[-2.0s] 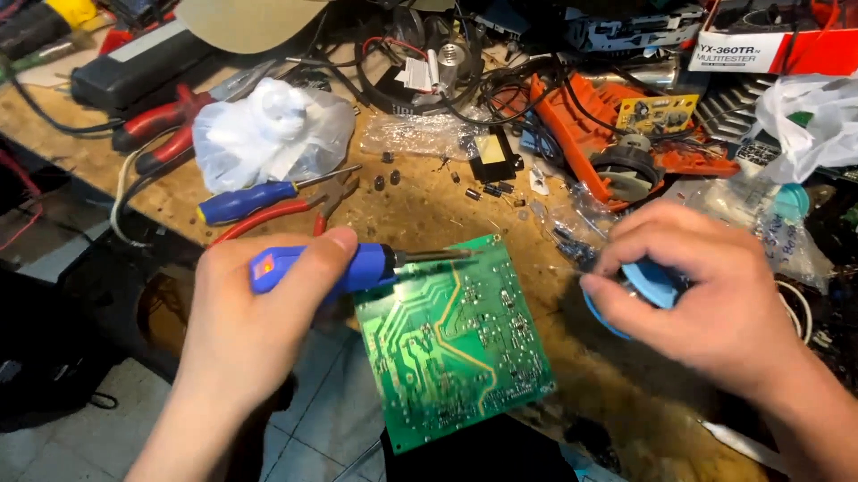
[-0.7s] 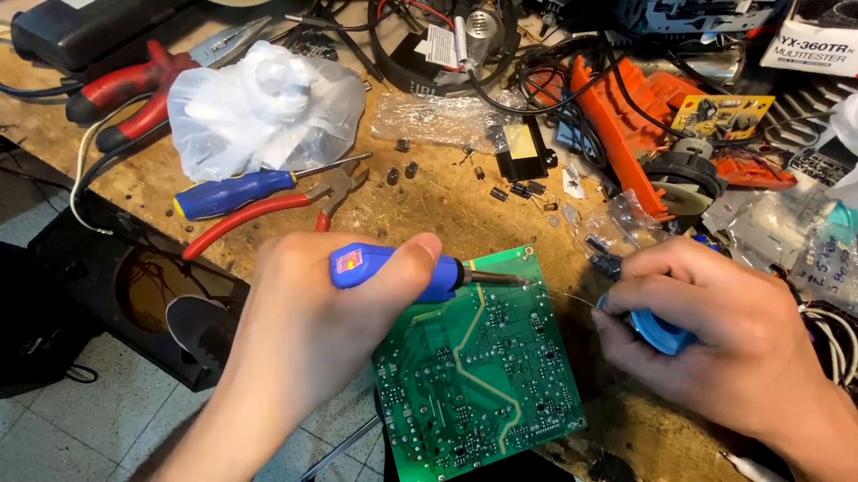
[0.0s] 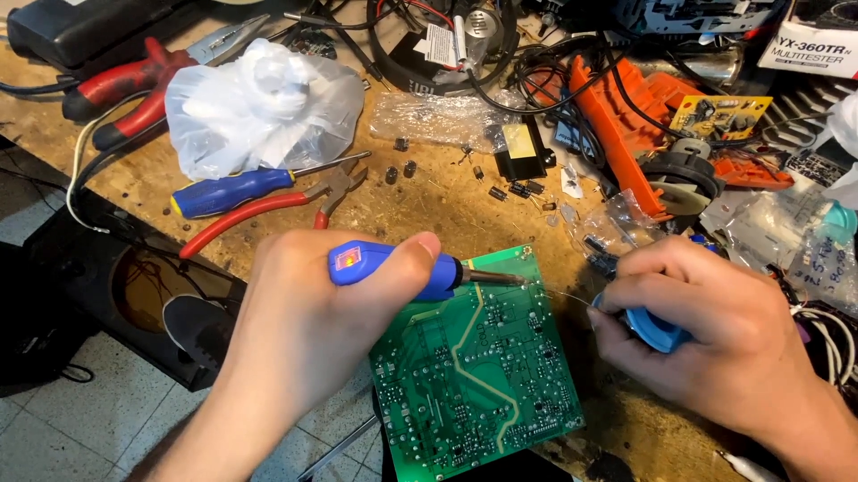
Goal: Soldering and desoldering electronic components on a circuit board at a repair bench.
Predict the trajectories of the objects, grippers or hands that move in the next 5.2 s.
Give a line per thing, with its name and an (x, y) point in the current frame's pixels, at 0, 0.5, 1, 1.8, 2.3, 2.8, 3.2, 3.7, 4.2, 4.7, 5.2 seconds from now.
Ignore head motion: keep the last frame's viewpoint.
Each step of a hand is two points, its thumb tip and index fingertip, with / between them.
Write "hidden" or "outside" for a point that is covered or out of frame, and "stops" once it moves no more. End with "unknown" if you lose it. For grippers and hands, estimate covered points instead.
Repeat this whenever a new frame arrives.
blue cordless soldering iron: (421, 273) (425, 302) (451, 362) (454, 361) (453, 360) (453, 358) (446, 362) (416, 305) (395, 254) (420, 201) (420, 208)
left hand: (432, 245)/(337, 310) (456, 289)/(387, 340) (491, 366)/(407, 372) (494, 364)/(407, 376) (493, 365)/(408, 375) (492, 364)/(405, 375) (484, 365)/(417, 367) (453, 296)/(399, 327) (444, 224)/(374, 309) (437, 153)/(396, 178) (434, 162)/(394, 186)

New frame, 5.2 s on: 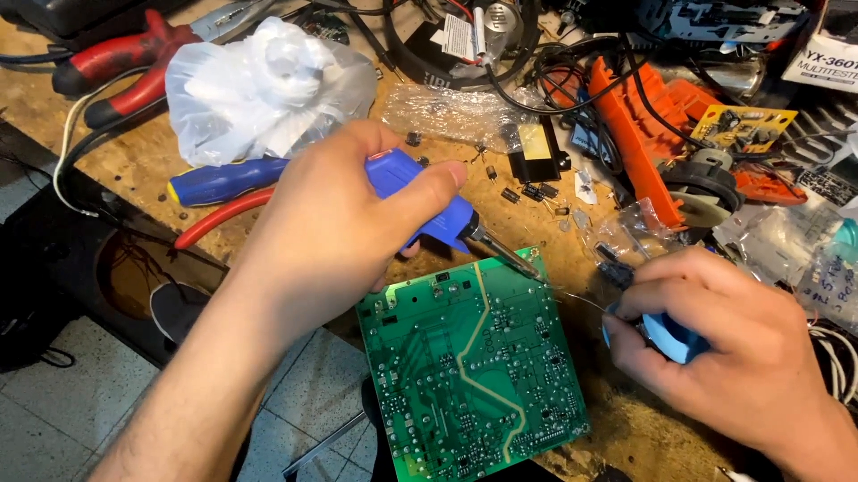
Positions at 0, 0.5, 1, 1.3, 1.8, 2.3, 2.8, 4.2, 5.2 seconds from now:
right hand: (611, 323)/(626, 318) (607, 323)/(623, 316) (608, 321)/(623, 316) (605, 320)/(620, 316) (601, 318)/(617, 313) (601, 317)/(616, 311) (599, 318)/(616, 312) (593, 321)/(611, 311) (604, 317)/(622, 313)

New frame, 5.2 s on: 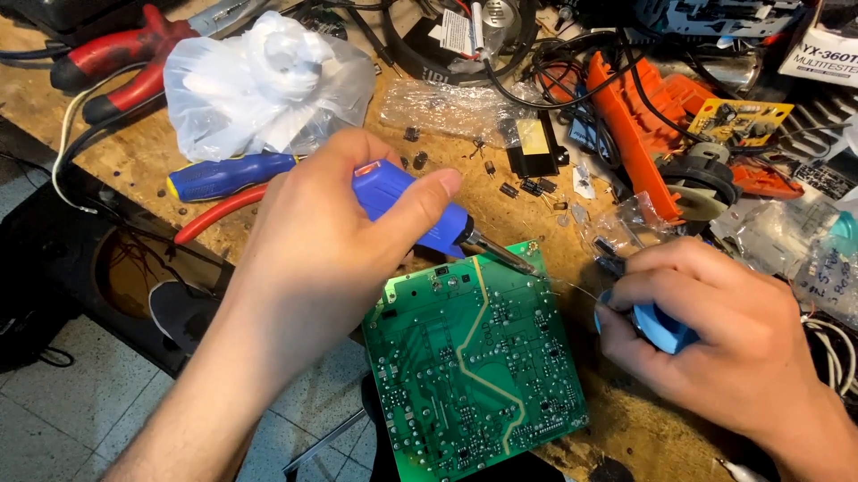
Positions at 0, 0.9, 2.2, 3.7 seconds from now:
blue cordless soldering iron: (430, 218) (427, 223) (431, 242) (429, 243)
blue spool of solder wire: (657, 321) (654, 325) (655, 343) (651, 336)
left hand: (447, 176)/(404, 190) (442, 179)/(395, 188) (448, 209)/(402, 219) (446, 209)/(400, 220)
right hand: (601, 312)/(618, 309) (599, 316)/(614, 311) (605, 334)/(614, 326) (600, 322)/(607, 321)

